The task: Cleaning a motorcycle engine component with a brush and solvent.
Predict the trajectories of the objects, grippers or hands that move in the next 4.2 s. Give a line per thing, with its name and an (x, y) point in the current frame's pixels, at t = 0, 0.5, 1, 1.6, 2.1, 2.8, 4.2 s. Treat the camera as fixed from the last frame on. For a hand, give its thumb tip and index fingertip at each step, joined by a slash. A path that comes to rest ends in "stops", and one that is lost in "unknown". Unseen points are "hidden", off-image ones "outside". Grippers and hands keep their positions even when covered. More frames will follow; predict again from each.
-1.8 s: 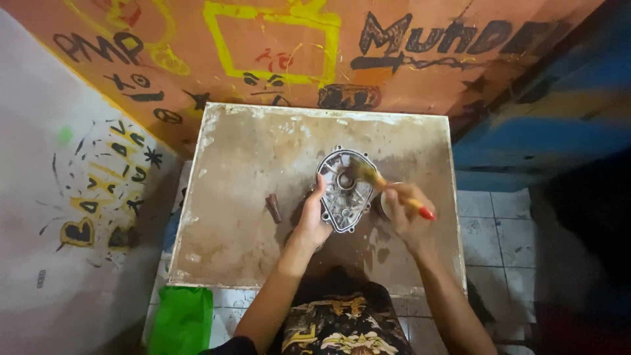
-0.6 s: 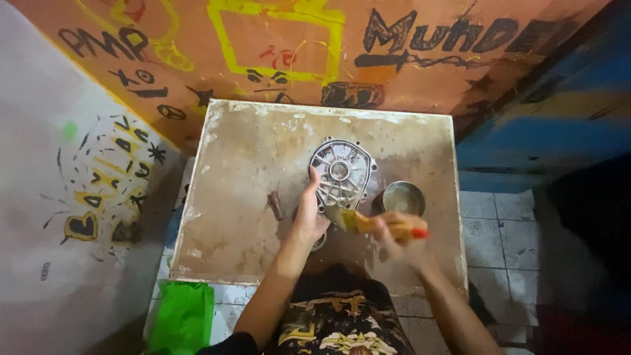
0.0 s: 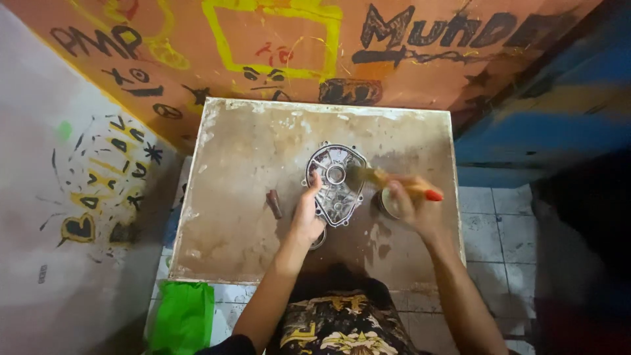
wooden paintbrush with red tip: (396, 183) (387, 178) (386, 180) (376, 220) (371, 222) (381, 197) (375, 208)
right hand: (392, 187)/(391, 182) (383, 188)/(381, 184) (384, 186)/(384, 188) (366, 223)/(370, 220) (367, 224)/(367, 216) (378, 204)/(377, 202) (369, 216)/(368, 211)

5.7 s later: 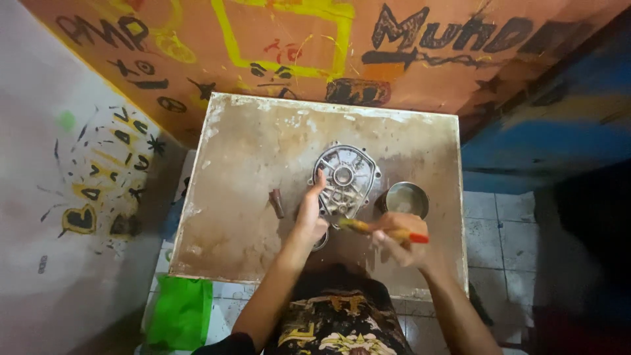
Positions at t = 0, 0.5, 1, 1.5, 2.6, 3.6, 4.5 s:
wooden paintbrush with red tip: (384, 231) (384, 221) (395, 205) (404, 188) (386, 220) (394, 216) (378, 214)
left hand: (321, 172)/(342, 170) (322, 171)/(342, 169) (324, 173)/(340, 170) (325, 172)/(345, 169) (327, 168)/(349, 168) (326, 170)/(345, 167) (311, 178)/(328, 174)
right hand: (380, 225)/(380, 227) (382, 221)/(387, 225) (391, 204)/(392, 206) (397, 190)/(395, 188) (383, 218)/(383, 222) (391, 215)/(392, 218) (377, 212)/(374, 214)

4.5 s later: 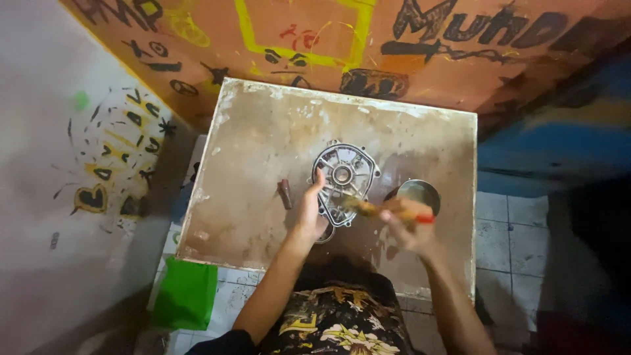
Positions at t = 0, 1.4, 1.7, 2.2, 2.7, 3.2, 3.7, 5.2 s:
wooden paintbrush with red tip: (386, 211) (395, 176) (381, 221) (389, 205) (394, 184) (395, 181) (398, 181) (381, 216)
left hand: (319, 170)/(337, 167) (310, 171)/(329, 166) (304, 167)/(310, 166) (311, 170)/(327, 164) (310, 170)/(331, 167) (308, 168)/(322, 163) (314, 169)/(332, 164) (309, 163)/(325, 159)
right hand: (385, 209)/(382, 211) (388, 181)/(390, 182) (371, 224)/(374, 216) (385, 202)/(385, 208) (389, 189)/(390, 189) (387, 183)/(386, 181) (393, 185)/(391, 183) (382, 210)/(383, 215)

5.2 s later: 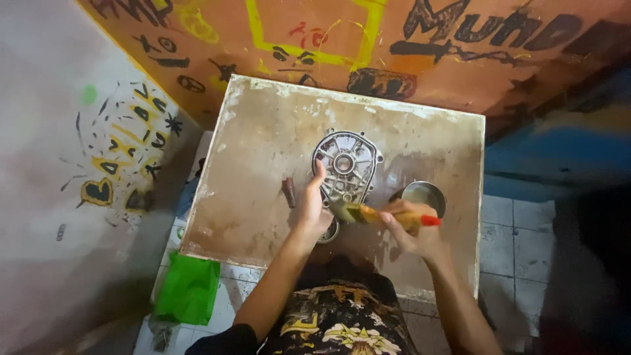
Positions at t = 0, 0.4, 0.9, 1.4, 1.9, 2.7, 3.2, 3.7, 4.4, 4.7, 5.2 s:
silver metal engine cover: (344, 173) (342, 174) (343, 175) (347, 179) (348, 180) (355, 182) (351, 179) (350, 175) (347, 173) (352, 177) (346, 173)
wooden paintbrush with red tip: (386, 216) (380, 220) (380, 220) (387, 212) (394, 203) (394, 213) (386, 218) (393, 200) (380, 218) (397, 193) (383, 218)
left hand: (316, 162)/(331, 158) (316, 164)/(334, 159) (315, 163)/(334, 159) (320, 166)/(334, 168) (326, 167)/(343, 165) (333, 167)/(347, 164) (330, 166)/(348, 165) (328, 164)/(344, 159) (326, 160)/(346, 158) (329, 163)/(349, 162) (325, 160)/(342, 159)
right hand: (387, 210)/(388, 216) (377, 218)/(377, 213) (382, 217)/(379, 216) (381, 207)/(378, 203) (386, 201)/(386, 200) (388, 214)/(389, 213) (382, 220)/(381, 217) (389, 202)/(386, 203) (376, 214)/(376, 215) (391, 196)/(393, 196) (381, 218)/(381, 214)

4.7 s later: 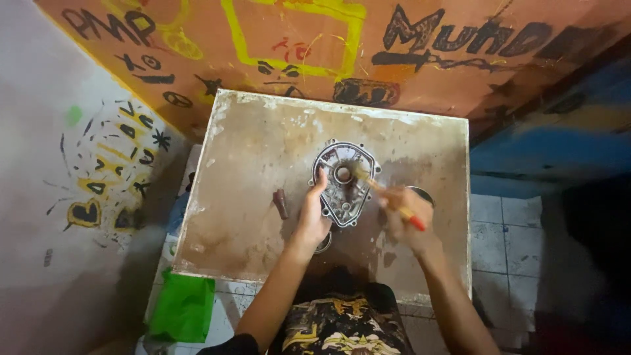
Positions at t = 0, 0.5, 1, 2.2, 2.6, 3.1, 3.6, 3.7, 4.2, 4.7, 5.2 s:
silver metal engine cover: (344, 183) (338, 180) (341, 183) (339, 183) (344, 187) (354, 194) stops
wooden paintbrush with red tip: (388, 197) (376, 223) (381, 230) (399, 186) (402, 175) (392, 181) (366, 220) (371, 217) (395, 191) (399, 183) (382, 209)
left hand: (321, 171)/(340, 169) (317, 168)/(334, 166) (320, 172)/(337, 171) (323, 172)/(336, 167) (336, 188)/(340, 181) (350, 203)/(352, 187) (349, 201)/(349, 190) (348, 202)/(346, 190) (350, 203)/(350, 189) (355, 203)/(358, 187) (352, 203)/(352, 189)
right hand: (382, 201)/(385, 201) (374, 222)/(374, 219) (377, 229)/(375, 226) (397, 190)/(395, 184) (396, 179)/(397, 175) (388, 187)/(386, 182) (364, 220)/(365, 217) (366, 215)/(367, 212) (386, 192)/(386, 186) (393, 190)/(395, 186) (379, 207)/(381, 201)

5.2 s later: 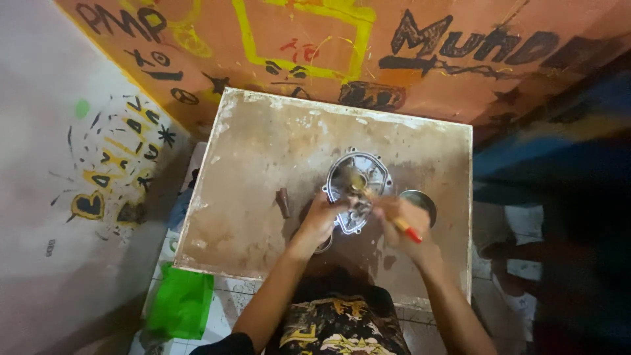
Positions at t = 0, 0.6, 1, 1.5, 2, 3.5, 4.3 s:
silver metal engine cover: (356, 191) (352, 193) (349, 193) (350, 194) (349, 192) (347, 183) (343, 185)
wooden paintbrush with red tip: (384, 209) (401, 193) (389, 192) (400, 177) (390, 193) (373, 220) (398, 184)
left hand: (354, 203)/(354, 189) (350, 206)/(348, 189) (348, 206)/(345, 188) (350, 207)/(348, 190) (349, 203)/(347, 186) (322, 173)/(339, 167) (318, 171)/(338, 167)
right hand: (381, 207)/(383, 201) (392, 191)/(389, 189) (382, 194)/(381, 190) (390, 182)/(393, 177) (378, 194)/(378, 188) (371, 225)/(368, 208) (394, 193)/(393, 178)

